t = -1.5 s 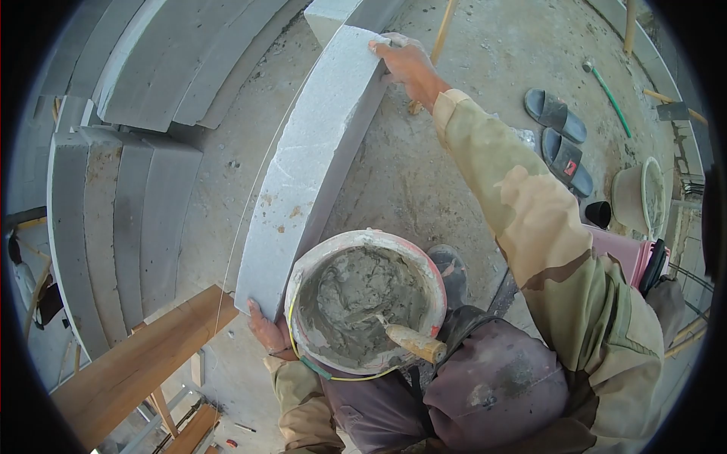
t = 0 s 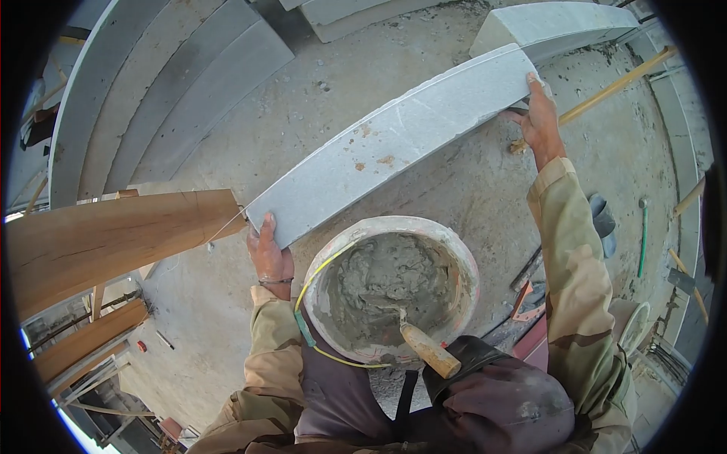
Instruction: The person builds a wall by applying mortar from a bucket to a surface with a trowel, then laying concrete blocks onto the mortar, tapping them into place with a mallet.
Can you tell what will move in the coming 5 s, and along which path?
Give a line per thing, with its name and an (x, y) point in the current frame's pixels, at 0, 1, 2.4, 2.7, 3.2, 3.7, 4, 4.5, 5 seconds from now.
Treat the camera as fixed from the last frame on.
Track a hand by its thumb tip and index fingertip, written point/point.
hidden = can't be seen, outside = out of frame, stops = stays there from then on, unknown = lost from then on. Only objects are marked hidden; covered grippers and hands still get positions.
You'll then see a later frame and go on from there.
long pale concrete block with brown stains: (392, 138) (395, 134) (291, 225) (300, 223) stops
wooden-handled trowel: (407, 327) (407, 327) (407, 327) (401, 323) (410, 297) (422, 294) (420, 319) (428, 331) (521, 169)
left hand: (267, 216)/(266, 205) (265, 217)/(265, 204) (192, 311)/(188, 304) (205, 293)/(199, 290) stops
right hand: (528, 75)/(523, 78) (532, 81)/(528, 86) (400, 180)/(411, 170) (426, 362)/(434, 338) (417, 346)/(415, 336) (449, 344)/(435, 330) (438, 364)/(434, 352) (451, 359)/(454, 349) (535, 209)/(534, 207)

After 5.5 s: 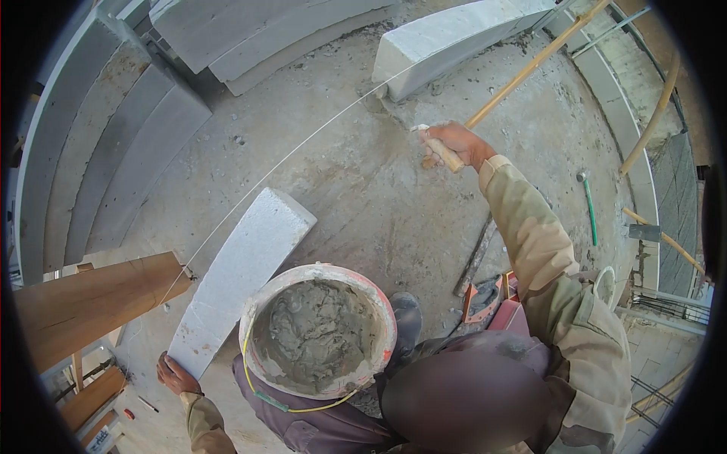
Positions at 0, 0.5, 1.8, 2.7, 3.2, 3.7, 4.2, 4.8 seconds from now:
wooden-handled trowel: (416, 129) (437, 107) (389, 129) (366, 159) (416, 133) (420, 100) (454, 111) (365, 31)
right hand: (422, 132)/(423, 142) (453, 106)/(449, 119) (399, 144)/(410, 143) (374, 158)/(383, 176) (427, 141)/(434, 145) (434, 93)/(449, 101) (477, 101)/(495, 96) outside

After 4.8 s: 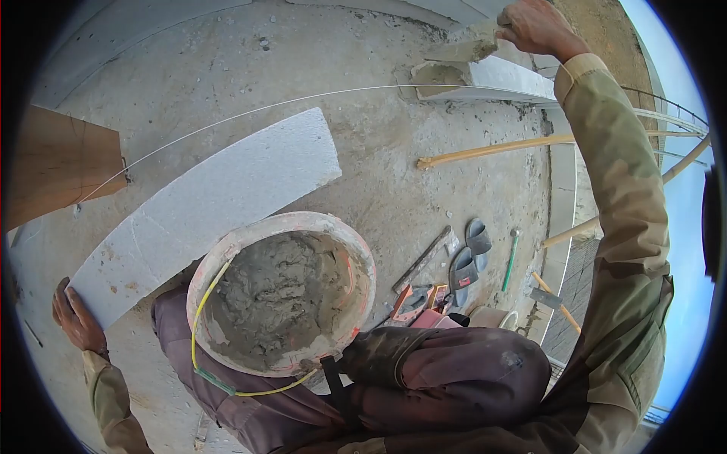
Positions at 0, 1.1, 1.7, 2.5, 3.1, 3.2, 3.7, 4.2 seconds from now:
wooden-handled trowel: (482, 45) (474, 57) (481, 38) (437, 52) (504, 55) (528, 56) (428, 137) (438, 104)
right hand: (512, 29)/(512, 24) (502, 48)/(504, 46) (520, 33)/(525, 30) (455, 39)/(456, 29) (538, 46)/(538, 44) (556, 56)/(562, 56) (428, 169)/(439, 168) (427, 124)/(438, 123)

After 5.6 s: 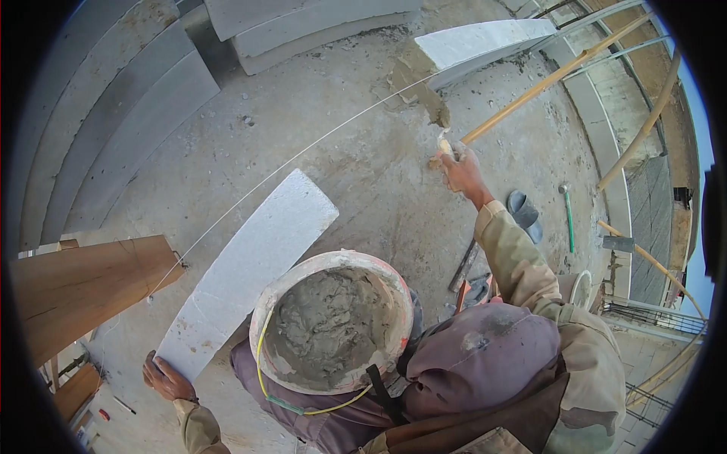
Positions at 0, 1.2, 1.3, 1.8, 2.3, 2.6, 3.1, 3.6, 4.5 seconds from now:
wooden-handled trowel: (440, 123) (368, 324) (360, 328) (353, 365) (371, 366) (378, 360) (381, 362) (442, 250) (334, 133)
left hand: (157, 358)/(152, 353) (160, 355)/(151, 350) (160, 356)/(150, 352) (160, 356)/(148, 353) (242, 396)/(242, 391) (291, 375)/(299, 374) (281, 375)/(284, 376) (269, 446)/(269, 443) (161, 352)/(142, 344)
right hand: (439, 152)/(442, 153) (409, 345)/(411, 326) (394, 341)/(397, 328) (381, 377)/(389, 367) (406, 376)/(409, 370) (410, 371)/(411, 362) (413, 370)/(411, 362) (490, 262)/(488, 270) (371, 141)/(361, 130)

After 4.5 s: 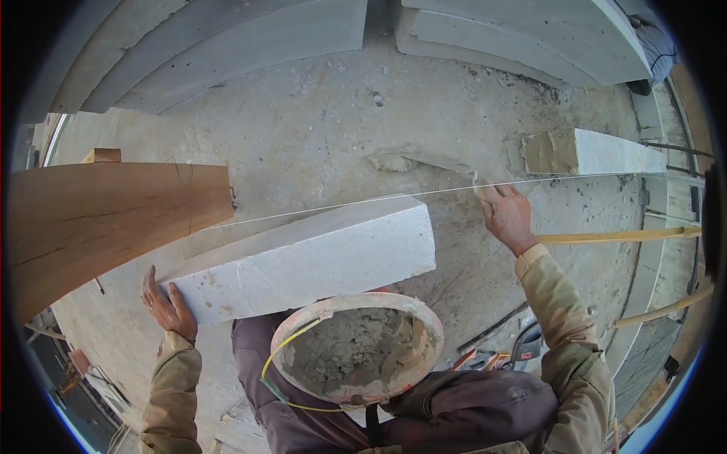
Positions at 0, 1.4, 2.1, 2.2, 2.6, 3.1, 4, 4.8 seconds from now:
wooden-handled trowel: (460, 170) (486, 200) (487, 220) (501, 248) (397, 374) (369, 389) (462, 373) (529, 182)
right hand: (488, 201)/(486, 185) (498, 229)/(496, 237) (490, 242)/(491, 246) (505, 272)/(502, 279) (438, 403)/(434, 385) (400, 419)/(400, 408) (494, 398)/(490, 386) (545, 223)/(543, 207)

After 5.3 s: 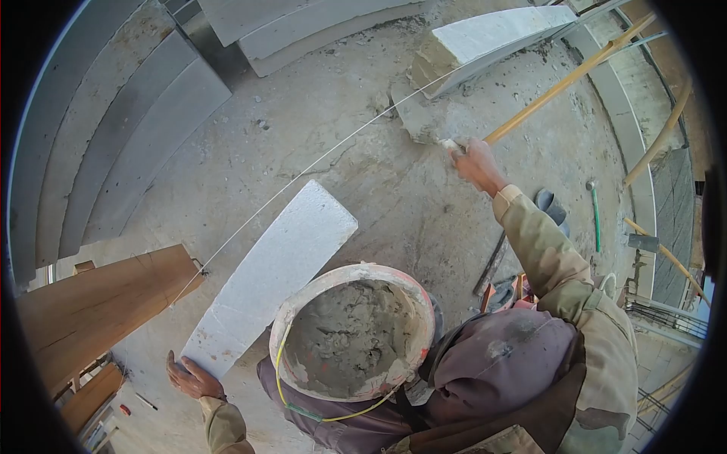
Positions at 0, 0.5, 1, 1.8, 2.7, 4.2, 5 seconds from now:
wooden-handled trowel: (432, 133) (390, 153) (420, 131) (428, 130) (340, 174) (365, 337) (386, 381)
right hand: (452, 151)/(452, 146) (414, 167)/(419, 167) (432, 148)/(437, 154) (434, 148)/(443, 150) (367, 185)/(367, 175) (411, 349)/(395, 335) (429, 391)/(423, 378)

